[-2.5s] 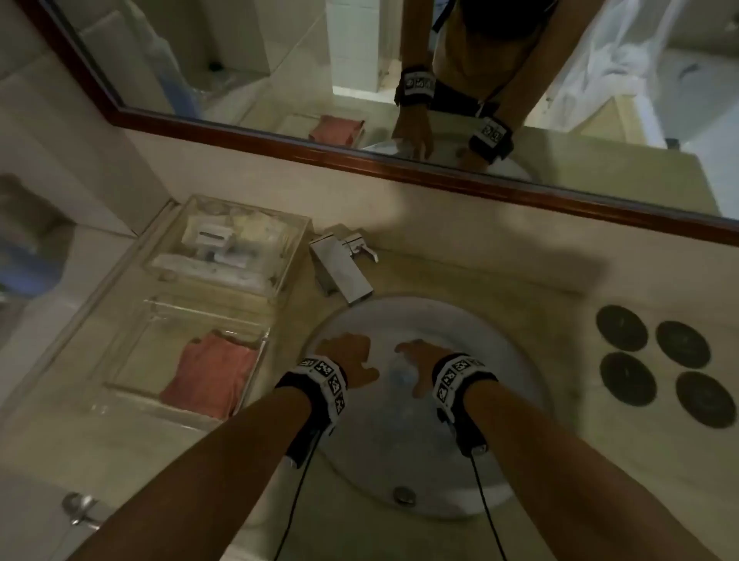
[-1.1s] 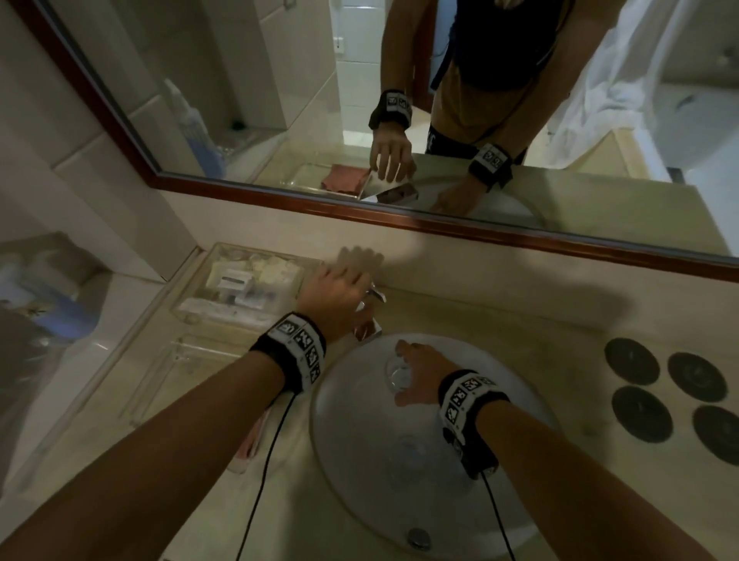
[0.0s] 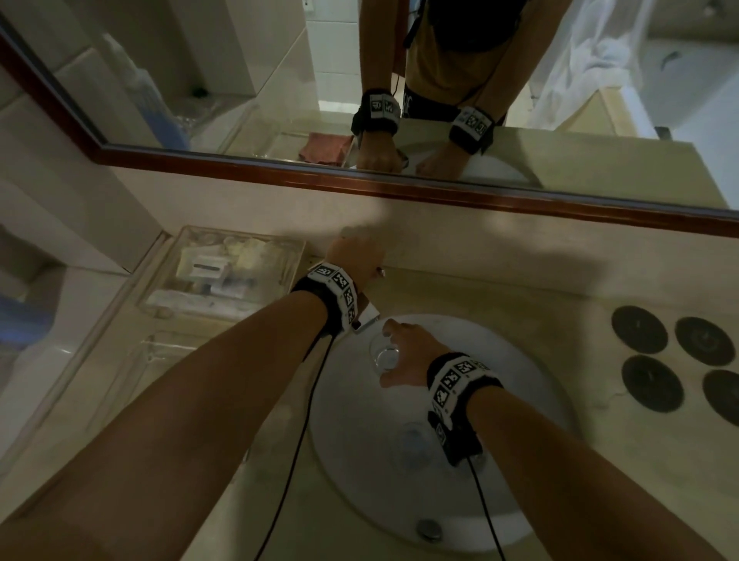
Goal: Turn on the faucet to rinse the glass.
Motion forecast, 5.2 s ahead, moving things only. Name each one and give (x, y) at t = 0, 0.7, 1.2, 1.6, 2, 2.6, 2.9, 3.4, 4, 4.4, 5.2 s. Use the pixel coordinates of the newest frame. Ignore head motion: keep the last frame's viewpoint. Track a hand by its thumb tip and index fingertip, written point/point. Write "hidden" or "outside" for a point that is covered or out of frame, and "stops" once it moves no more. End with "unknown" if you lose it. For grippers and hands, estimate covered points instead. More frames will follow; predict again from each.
clear drinking glass: (386, 353) (373, 346) (373, 348) (367, 357) (369, 351) (374, 347) (374, 348) (371, 351) (374, 346) (377, 346) (374, 352)
left hand: (377, 262)/(365, 259) (338, 285)/(336, 280) (332, 357)/(333, 346) (343, 368)/(352, 350) (347, 373)/(353, 361) (365, 368)/(367, 357) (372, 369)/(375, 367) (357, 348)/(362, 355) (368, 353)/(377, 359) (375, 363)/(375, 371) (377, 397)/(374, 383)
right hand: (375, 382)/(384, 335) (358, 370)/(373, 328) (357, 372)/(373, 331) (352, 385)/(364, 338) (357, 380)/(360, 326) (363, 375)/(376, 324) (373, 381)/(373, 322) (368, 382)/(368, 331) (370, 378)/(372, 326) (364, 378)/(371, 325) (363, 383)/(371, 332)

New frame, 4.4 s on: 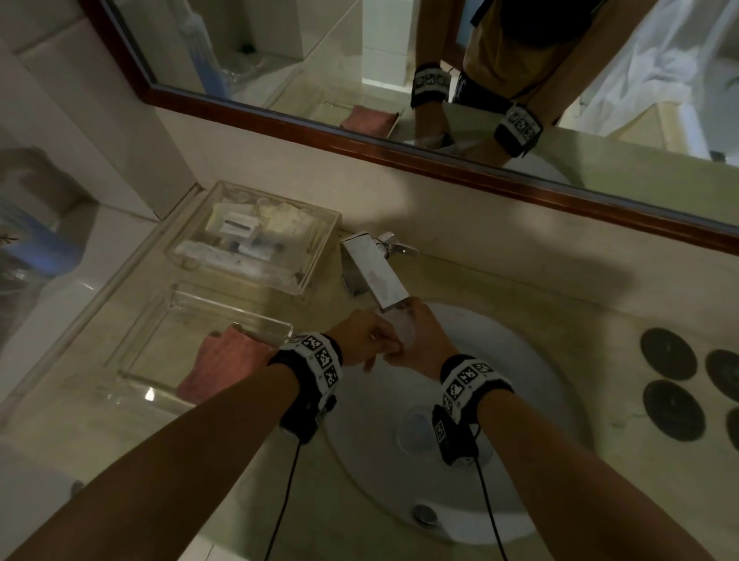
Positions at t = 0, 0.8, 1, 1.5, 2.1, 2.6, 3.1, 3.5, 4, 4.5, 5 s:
clear drinking glass: (400, 329) (395, 334) (396, 330) (399, 327) (400, 326) (397, 330) (438, 351) (484, 322) (555, 312) (565, 309) (569, 313)
left hand: (396, 345)/(394, 353) (394, 378)/(391, 364) (385, 357)/(391, 350) (405, 356)/(410, 356) (401, 355)/(407, 356) (394, 357)/(397, 358) (384, 362)/(394, 346) (385, 372)/(391, 365) (419, 362)/(420, 355) (441, 356)/(440, 350) (444, 366)/(442, 360)
right hand: (382, 358)/(395, 307) (380, 363)/(394, 314) (381, 364)/(395, 307) (384, 354)/(406, 308) (383, 347)/(407, 303) (382, 362)/(392, 305) (434, 367)/(430, 317) (465, 342)/(485, 300) (528, 320)/(563, 299) (538, 324)/(579, 295) (494, 388)/(500, 351)

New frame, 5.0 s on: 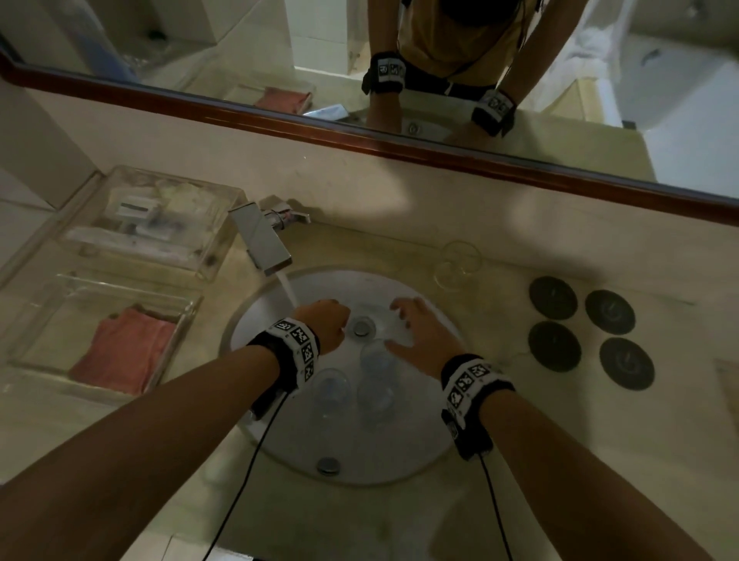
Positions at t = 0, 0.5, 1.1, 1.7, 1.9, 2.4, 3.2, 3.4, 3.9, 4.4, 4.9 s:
clear drinking glass: (378, 362) (374, 363) (366, 327) (303, 310) (299, 307) (307, 300) (310, 305) (308, 300) (311, 304) (309, 294) (311, 301)
left hand: (340, 326)/(342, 321) (315, 348)/(319, 344) (316, 337)/(324, 325) (265, 338)/(266, 328) (274, 317)/(278, 314) (283, 325)/(299, 311) (292, 331)/(301, 318) (304, 316)/(314, 319) (284, 324)/(292, 313) (304, 317)/(317, 313) (292, 327)/(299, 325)
right hand: (385, 340)/(393, 307) (393, 377)/(362, 339) (360, 350)/(362, 304) (280, 337)/(293, 291) (273, 328)/(294, 285) (294, 324)/(293, 279) (291, 330)/(297, 284) (299, 334)/(295, 287) (300, 333)/(298, 281) (289, 318)/(307, 278) (294, 334)/(297, 286)

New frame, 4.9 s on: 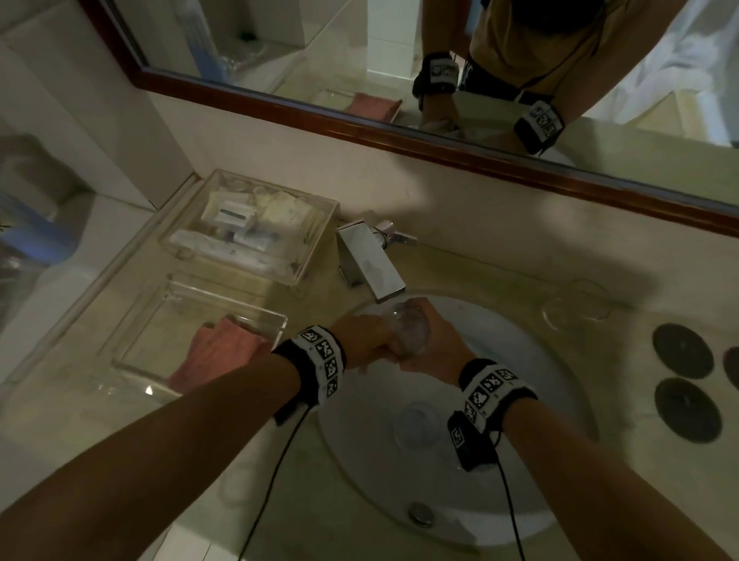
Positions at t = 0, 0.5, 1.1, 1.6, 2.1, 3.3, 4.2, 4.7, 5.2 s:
clear drinking glass: (406, 327) (401, 324) (401, 321) (402, 322) (404, 324) (452, 347) (496, 271) stops
left hand: (393, 357)/(396, 354) (406, 355)/(402, 350) (415, 348)/(419, 348) (415, 357)/(424, 346) (415, 363)/(423, 348) (390, 356)/(392, 350) (393, 356)/(386, 352) (412, 372)/(406, 368) (419, 400)/(411, 396)
right hand: (394, 365)/(399, 313) (387, 355)/(401, 304) (389, 347)/(403, 301) (387, 343)/(389, 324) (399, 342)/(400, 305) (457, 351)/(441, 303) (469, 286)/(508, 258) (450, 361)/(469, 336) (465, 475)/(458, 416)

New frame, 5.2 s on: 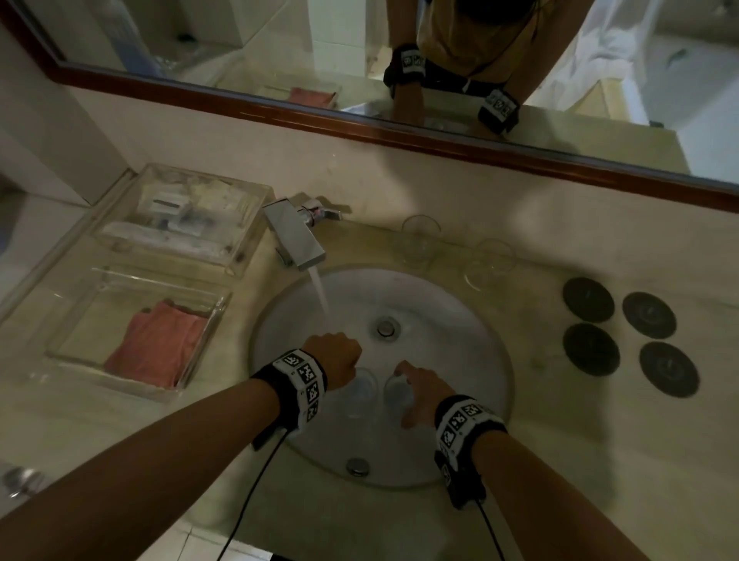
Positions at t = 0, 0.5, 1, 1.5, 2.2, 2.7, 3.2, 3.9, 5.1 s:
clear drinking glass: (400, 396) (394, 333) (333, 300) (316, 293) (330, 291) (330, 290) (332, 290) (325, 288) (321, 291)
left hand: (350, 362)/(345, 360) (347, 350)/(356, 331) (303, 337)/(316, 320) (310, 319)/(317, 313) (316, 318)/(323, 310) (333, 326)/(340, 314) (343, 308)/(347, 315) (333, 317)/(344, 313) (327, 305)/(332, 313)
right hand: (400, 429)/(395, 377) (386, 362)/(397, 316) (315, 328)/(326, 286) (293, 319)/(317, 268) (323, 324)/(325, 275) (323, 323)/(334, 274) (324, 322)/(336, 272) (318, 319)/(327, 275) (318, 329)/(322, 275)

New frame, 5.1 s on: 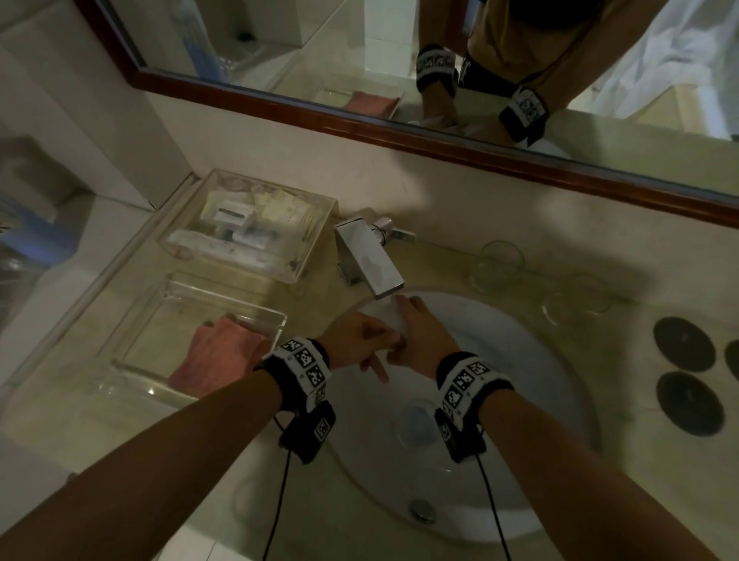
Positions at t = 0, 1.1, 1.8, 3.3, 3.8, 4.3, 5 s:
clear drinking glass: (395, 320) (392, 321) (396, 329) (630, 335) stops
clear drinking glass: (418, 425) (418, 425) (418, 425) (418, 425) (418, 425) (413, 424) (404, 343)
left hand: (401, 336)/(404, 344) (377, 352)/(378, 333) (397, 348)/(393, 346) (497, 351)/(486, 354) (460, 358)/(450, 359) (387, 384)/(380, 382) (367, 360)/(397, 342)
right hand: (384, 357)/(390, 298) (384, 355)/(386, 293) (399, 364)/(392, 291) (602, 338)/(656, 319) (507, 377)/(523, 341) (423, 466)/(406, 399) (387, 367)/(404, 322)

